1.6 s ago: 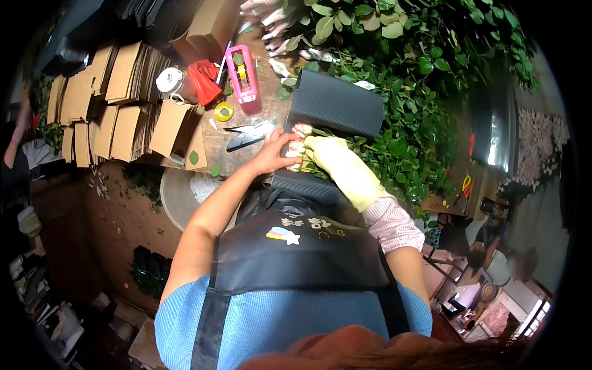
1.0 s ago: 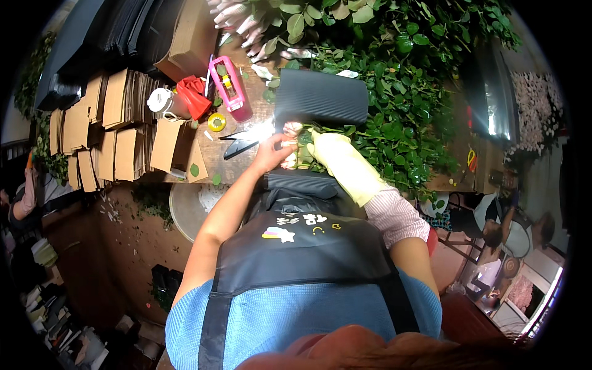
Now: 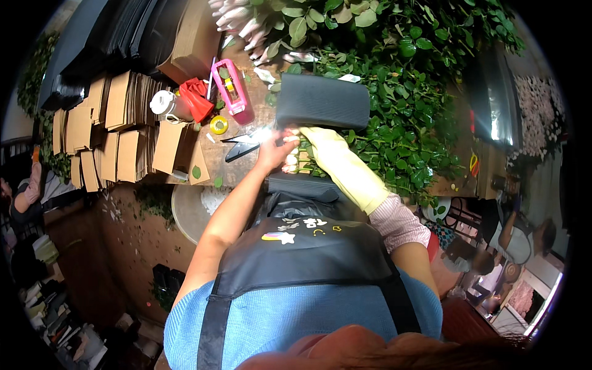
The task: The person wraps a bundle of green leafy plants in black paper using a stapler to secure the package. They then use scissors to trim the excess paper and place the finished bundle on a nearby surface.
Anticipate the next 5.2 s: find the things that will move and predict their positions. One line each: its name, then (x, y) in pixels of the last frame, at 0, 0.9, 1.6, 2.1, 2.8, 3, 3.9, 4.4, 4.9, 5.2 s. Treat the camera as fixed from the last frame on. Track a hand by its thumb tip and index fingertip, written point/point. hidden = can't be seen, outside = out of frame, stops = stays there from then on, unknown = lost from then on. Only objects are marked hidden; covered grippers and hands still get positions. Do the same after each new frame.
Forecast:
black corrugated wrapping sheet: (317, 136) (315, 156) (315, 152) (334, 128) (335, 118) (333, 144) (320, 148) (329, 143) stops
bunch of pale leafy roses: (361, 153) (397, 142) stops
small brown cardboard piece: hidden hidden hidden hidden (158, 157) (206, 137) (300, 150) (303, 145) stops
left hand: (298, 144)/(291, 137) (286, 141)/(287, 135) (310, 170)/(319, 136) (324, 156)/(329, 126) (324, 163)/(329, 133) (321, 168)/(327, 138) (292, 161)/(296, 153) stops
right hand: (312, 146)/(303, 129) (362, 155)/(345, 146) (315, 192)/(314, 171) (227, 152)/(211, 137) (183, 150)/(171, 147) (232, 138)/(215, 123) (303, 151)/(317, 159) (311, 186)/(308, 168) (385, 89)/(387, 87) (376, 75)/(379, 71)

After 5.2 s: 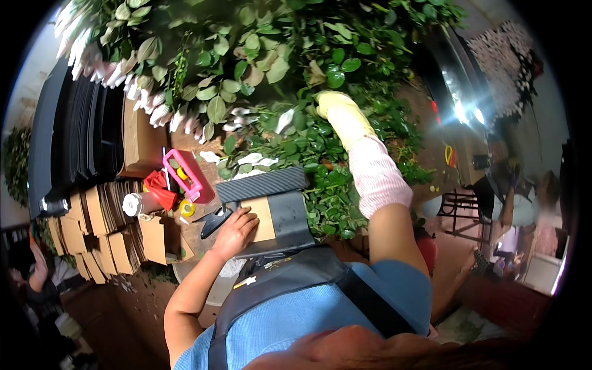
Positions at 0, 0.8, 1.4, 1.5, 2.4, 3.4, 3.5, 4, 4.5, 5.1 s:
long-stemmed leafy rose: (310, 109) (278, 199) (311, 226) (309, 228) (313, 228) (312, 231) (312, 231) (312, 231) (312, 231) hidden
long-stemmed leafy rose: hidden hidden hidden hidden (319, 103) (329, 203) (325, 207) (320, 210) (319, 212) hidden
long-stemmed leafy rose: hidden hidden hidden hidden hidden hidden (325, 147) (336, 119) (338, 201) (328, 209)
left hand: (255, 228)/(257, 219) (259, 236)/(256, 214) (257, 241)/(257, 229) (258, 244)/(257, 232) (257, 237)/(256, 228) (257, 238)/(257, 217) (253, 236)/(253, 218) (257, 231)/(256, 223) (259, 225)/(247, 192) (255, 225)/(253, 210)
right hand: (316, 111)/(320, 103) (307, 188)/(304, 182) (329, 215)/(331, 206) (314, 152)/(320, 157) (360, 110)/(346, 96) (377, 197)/(372, 193) (364, 178)/(362, 175) (365, 119)/(359, 104) (381, 194)/(366, 183) (335, 123)/(332, 116)

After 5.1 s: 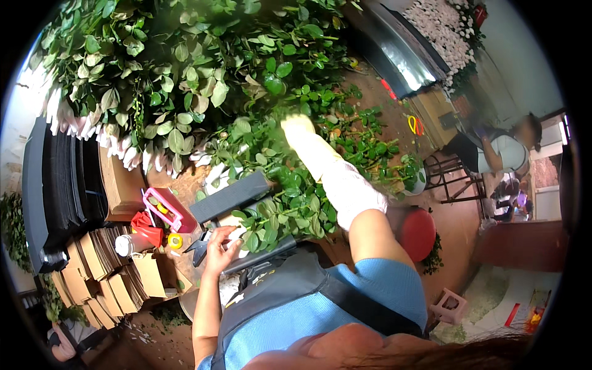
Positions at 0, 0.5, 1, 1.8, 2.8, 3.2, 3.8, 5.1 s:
long-stemmed leafy rose: (287, 139) (287, 149) (285, 113) (307, 190) (293, 205) (293, 205) hidden hidden
long-stemmed leafy rose: hidden hidden hidden hidden (292, 186) (272, 204) (280, 194) (282, 195)
white mesh bud sleeves: hidden hidden hidden hidden (219, 228) (225, 222) (234, 210) (218, 227)
left hand: (240, 242)/(235, 229) (239, 234)/(236, 228) (240, 231)/(236, 226) (239, 232)/(228, 215) (238, 224)/(233, 215) (245, 223)/(237, 213) (240, 218)/(233, 214) (222, 219)/(225, 227)
right hand: (291, 129)/(286, 124) (304, 149)/(300, 144) (289, 113)/(286, 109) (319, 187)/(320, 183) (326, 178)/(317, 168) (285, 196)/(277, 165) (254, 204)/(261, 201) (251, 209)/(258, 199)

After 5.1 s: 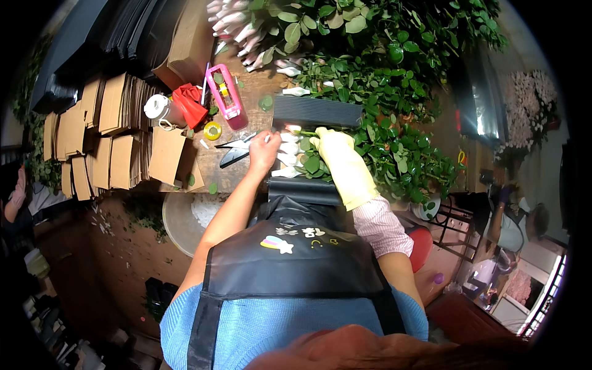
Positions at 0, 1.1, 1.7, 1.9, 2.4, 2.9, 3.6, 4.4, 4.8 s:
white mesh bud sleeves: (268, 139) (267, 144) (256, 153) (261, 153) (249, 178) (265, 192) hidden hidden hidden
left hand: (277, 133)/(275, 143) (283, 143)/(279, 149) (270, 150)/(259, 155) (282, 150)/(275, 159) (259, 164)/(253, 170) (274, 161)/(273, 169) (298, 178)/(284, 140) (294, 167)/(285, 139) (292, 168)/(286, 144)
right hand: (311, 139)/(320, 135) (311, 153)/(316, 136) (304, 165)/(305, 155) (306, 166)/(305, 156) (308, 170)/(308, 162) (308, 176)/(306, 170) (307, 173)/(311, 169) (299, 163)/(303, 159) (301, 159)/(304, 151)

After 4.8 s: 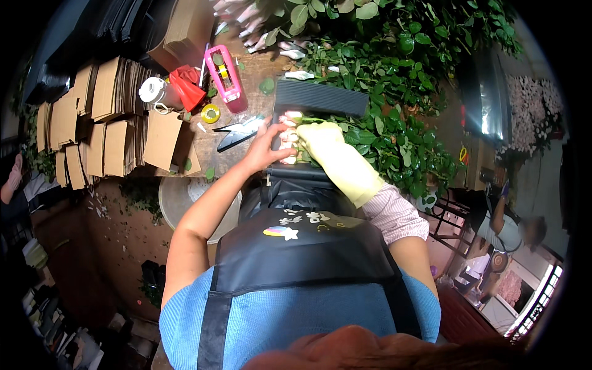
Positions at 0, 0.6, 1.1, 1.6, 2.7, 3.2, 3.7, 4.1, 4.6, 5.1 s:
long-stemmed leafy rose: (358, 129) (358, 129) (355, 131) (361, 130) (359, 133) (367, 145) (361, 131) (359, 132) (365, 129) (365, 129)
left hand: (292, 154)/(286, 128) (296, 140)/(292, 133) (296, 140)/(285, 120) (290, 131)/(282, 124) (289, 130)/(284, 121) (290, 128)/(283, 119) (293, 127)/(286, 118) (295, 128)/(290, 118) (294, 127)/(288, 111) (292, 129)/(287, 113)
right hand: (302, 145)/(305, 137) (308, 136)/(313, 123) (305, 132)/(306, 130) (311, 131)/(307, 123) (293, 131)/(301, 120) (443, 140)/(438, 126) (294, 116)/(304, 114) (299, 120)/(307, 118) (306, 130)/(307, 123) (339, 194)/(333, 198)

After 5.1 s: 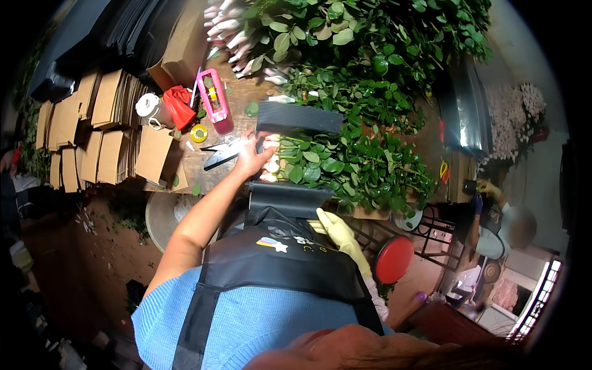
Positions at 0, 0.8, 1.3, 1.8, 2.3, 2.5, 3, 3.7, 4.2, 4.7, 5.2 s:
black corrugated wrapping sheet: (296, 153) (289, 155) (294, 144) (307, 124) (299, 127) (307, 127) (296, 132) (298, 143) stops
small brown cardboard piece: hidden hidden hidden (151, 156) (202, 129) (215, 121) (207, 121) (282, 157) (275, 157) stops
small brown cardboard piece: hidden hidden hidden hidden (177, 160) (199, 169) stops
left hand: (273, 150)/(268, 135) (252, 150)/(253, 141) (287, 170)/(294, 142) (301, 156)/(303, 132) (298, 159)/(301, 138) (293, 159)/(295, 143) (288, 160)/(293, 139) (280, 168)/(284, 146) (270, 174)/(273, 165) (268, 173)/(269, 166) (265, 172)/(269, 165)
right hand: (319, 211)/(313, 216) (290, 164)/(300, 151) (284, 173)/(289, 165) (166, 156)/(146, 148) (219, 130)/(212, 115) (222, 128)/(228, 118) (216, 117)/(222, 103) (285, 155)/(287, 164) (282, 159)/(291, 171) (344, 97)/(343, 86) (340, 116)/(344, 112)

